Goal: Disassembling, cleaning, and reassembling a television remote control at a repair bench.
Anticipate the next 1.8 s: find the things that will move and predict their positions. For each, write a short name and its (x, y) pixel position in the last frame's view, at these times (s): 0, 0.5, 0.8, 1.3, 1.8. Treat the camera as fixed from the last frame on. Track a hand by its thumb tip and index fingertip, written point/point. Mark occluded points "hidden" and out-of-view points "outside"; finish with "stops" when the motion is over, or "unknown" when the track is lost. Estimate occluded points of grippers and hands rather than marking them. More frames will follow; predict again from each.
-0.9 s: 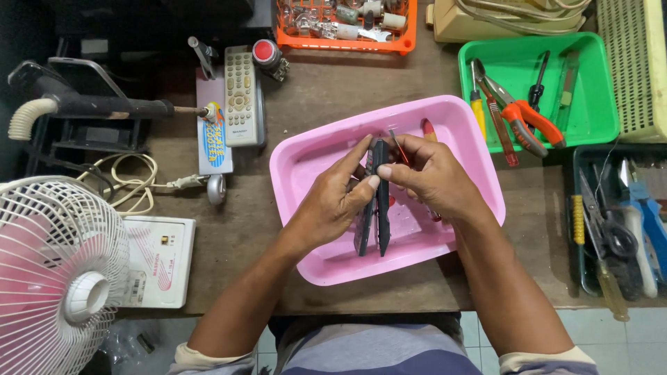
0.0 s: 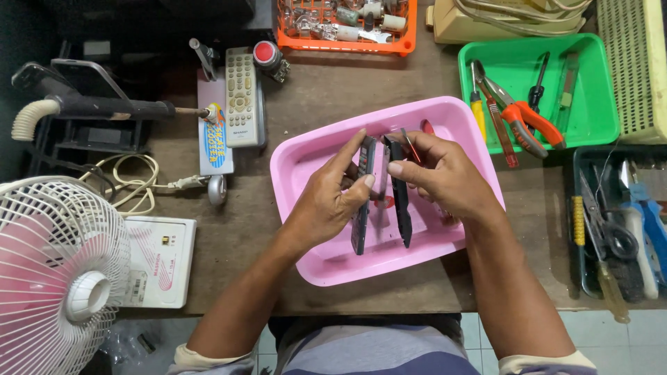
black remote front shell with buttons: (364, 196) (366, 198) (355, 191) (344, 174) (339, 173)
small red screwdriver: (413, 149) (414, 150) (423, 147) (435, 143) (433, 142)
left hand: (366, 179)/(362, 132) (371, 178)/(370, 137) (360, 170)/(365, 136) (340, 146)/(365, 145) (342, 156)/(355, 149)
right hand: (392, 169)/(388, 145) (397, 160)/(383, 145) (408, 154)/(393, 136) (418, 148)/(409, 128) (420, 146)/(411, 132)

